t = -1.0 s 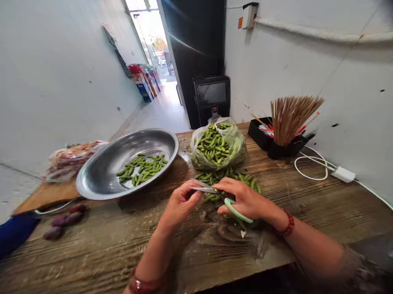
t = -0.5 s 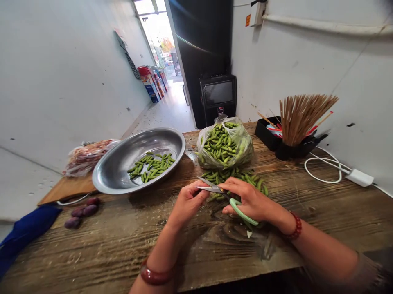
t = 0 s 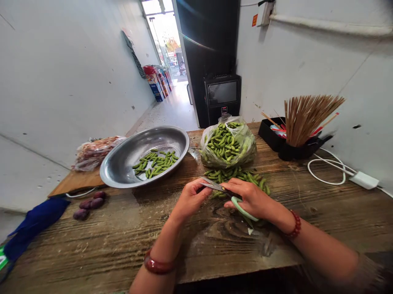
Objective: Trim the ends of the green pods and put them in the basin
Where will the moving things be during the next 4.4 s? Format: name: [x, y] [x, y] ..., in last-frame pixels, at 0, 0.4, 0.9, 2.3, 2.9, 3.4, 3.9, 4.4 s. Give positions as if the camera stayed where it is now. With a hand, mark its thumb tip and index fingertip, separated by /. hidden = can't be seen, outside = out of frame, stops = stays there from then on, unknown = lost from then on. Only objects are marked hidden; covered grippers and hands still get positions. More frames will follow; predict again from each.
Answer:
scissors with pale green handles: [230, 195] [232, 184] [227, 191] [231, 185] [230, 186] [230, 186] [228, 191] [228, 193]
left hand: [214, 189]/[216, 191] [204, 178]/[201, 180] [207, 182]/[210, 179] [198, 177]/[193, 177] [202, 182]/[203, 184] [205, 184]/[203, 184] [212, 186]/[215, 186] [216, 189]/[217, 190]
right hand: [226, 206]/[219, 192] [225, 197]/[223, 179] [223, 204]/[218, 183] [226, 195]/[222, 179] [226, 197]/[223, 180] [225, 197]/[222, 180] [224, 206]/[219, 185] [223, 209]/[218, 188]

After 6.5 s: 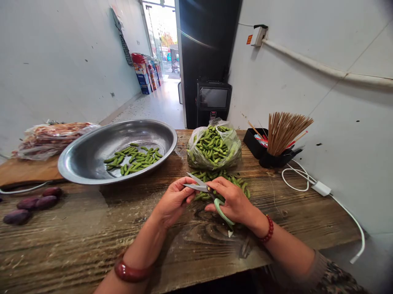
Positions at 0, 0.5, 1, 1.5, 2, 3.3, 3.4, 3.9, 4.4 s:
scissors with pale green handles: [213, 194] [213, 194] [218, 186] [218, 186] [216, 189] [215, 192] [214, 192] [214, 193] [217, 186]
green bean pod: hidden hidden [197, 194] [192, 189] [189, 187] [189, 186] [189, 187] [189, 187] [190, 183]
left hand: [199, 186]/[197, 187] [199, 185]/[198, 187] [200, 189]/[202, 189] [200, 192]/[198, 192] [200, 186]/[200, 187] [200, 185]/[201, 187] [200, 186]/[202, 189] [200, 187]/[202, 187] [193, 180]/[190, 183]
right hand: [207, 210]/[203, 187] [207, 205]/[204, 187] [212, 197]/[211, 178] [212, 196]/[210, 178] [209, 205]/[207, 183] [209, 208]/[205, 186] [209, 208]/[205, 187] [209, 207]/[205, 188] [211, 199]/[209, 183]

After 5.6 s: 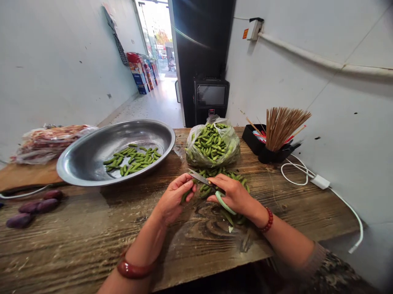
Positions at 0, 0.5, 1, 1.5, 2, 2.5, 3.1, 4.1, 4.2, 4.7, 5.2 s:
scissors with pale green handles: [214, 187] [223, 183] [220, 179] [215, 188] [214, 189] [215, 183] [213, 189] [225, 178] [224, 177] [220, 181] [215, 187]
green bean pod: hidden [205, 191] [188, 183] [190, 184] [189, 185] [192, 178] [188, 182] hidden hidden hidden hidden
green bean pod: hidden hidden hidden hidden hidden hidden hidden [210, 188] [209, 189] [189, 183] [188, 184]
left hand: [196, 181]/[197, 181] [207, 189]/[207, 189] [200, 182]/[199, 183] [201, 182]/[201, 182] [201, 185]/[201, 184] [194, 178]/[190, 178] [199, 183]/[198, 180] [205, 187]/[208, 186] [206, 191]/[210, 191] [200, 182]/[199, 183] [200, 183]/[201, 185]
right hand: [209, 199]/[205, 182] [214, 187]/[213, 171] [212, 191]/[212, 174] [209, 204]/[205, 182] [209, 203]/[206, 185] [210, 198]/[208, 178] [207, 205]/[205, 183] [216, 184]/[215, 169] [215, 185]/[214, 170] [212, 194]/[211, 174] [210, 205]/[206, 182]

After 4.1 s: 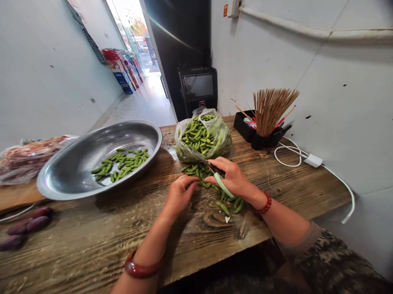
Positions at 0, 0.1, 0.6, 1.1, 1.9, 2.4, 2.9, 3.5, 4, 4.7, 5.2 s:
scissors with pale green handles: [216, 172] [214, 172] [210, 177] [206, 183] [210, 176] [205, 183] [206, 183] [205, 182] [206, 183] [217, 166] [214, 171]
green bean pod: [203, 184] [202, 185] [179, 183] [178, 185] [175, 179] [183, 175] [184, 175] [185, 177] [185, 177] [180, 185] hidden
left hand: [197, 183]/[201, 182] [200, 187]/[205, 186] [190, 180]/[190, 181] [190, 181]/[192, 183] [183, 178]/[180, 179] [186, 179]/[185, 177] [188, 178]/[186, 180] [189, 179]/[188, 180] [189, 179]/[187, 181] [185, 174]/[181, 179] [198, 182]/[197, 183]
right hand: [206, 180]/[205, 165] [205, 181]/[204, 166] [204, 190]/[201, 170] [203, 201]/[197, 179] [205, 188]/[202, 174] [202, 198]/[197, 176] [202, 194]/[198, 177] [201, 200]/[197, 177] [201, 198]/[196, 178] [209, 176]/[209, 160] [207, 180]/[205, 163]

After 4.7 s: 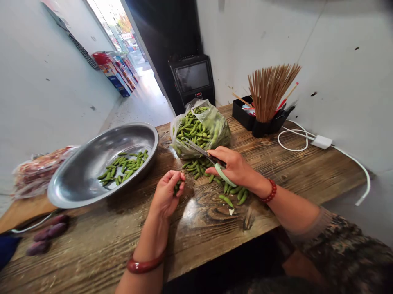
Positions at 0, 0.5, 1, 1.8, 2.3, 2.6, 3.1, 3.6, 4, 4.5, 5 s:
scissors with pale green handles: [214, 161] [212, 165] [207, 169] [205, 178] [206, 177] [206, 174] [209, 169] [205, 173] [205, 176] [207, 172] [207, 178]
green bean pod: hidden [195, 171] [174, 175] [177, 180] [179, 181] [182, 177] [184, 177] [196, 180] [194, 180] [179, 183] [182, 183]
left hand: [182, 173]/[180, 177] [199, 177]/[198, 178] [180, 177]/[180, 172] [187, 179]/[185, 177] [189, 181]/[186, 179] [190, 180]/[187, 177] [189, 180]/[188, 176] [202, 182]/[204, 179] [201, 182]/[202, 178] [190, 179]/[190, 181] [194, 182]/[195, 179]
right hand: [206, 172]/[205, 155] [205, 175]/[202, 159] [203, 181]/[200, 165] [202, 192]/[196, 173] [203, 192]/[198, 178] [201, 187]/[198, 173] [204, 178]/[201, 170] [202, 181]/[199, 171] [204, 184]/[196, 176] [206, 189]/[200, 171] [207, 194]/[200, 176]

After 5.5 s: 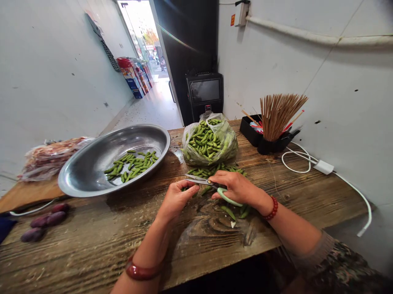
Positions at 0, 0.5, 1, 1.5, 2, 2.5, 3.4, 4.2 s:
left hand: [201, 188]/[201, 185] [201, 184]/[199, 185] [196, 181]/[198, 183] [197, 185]/[196, 184] [196, 183]/[193, 184] [202, 187]/[199, 187] [202, 186]/[199, 185] [197, 184]/[193, 184]

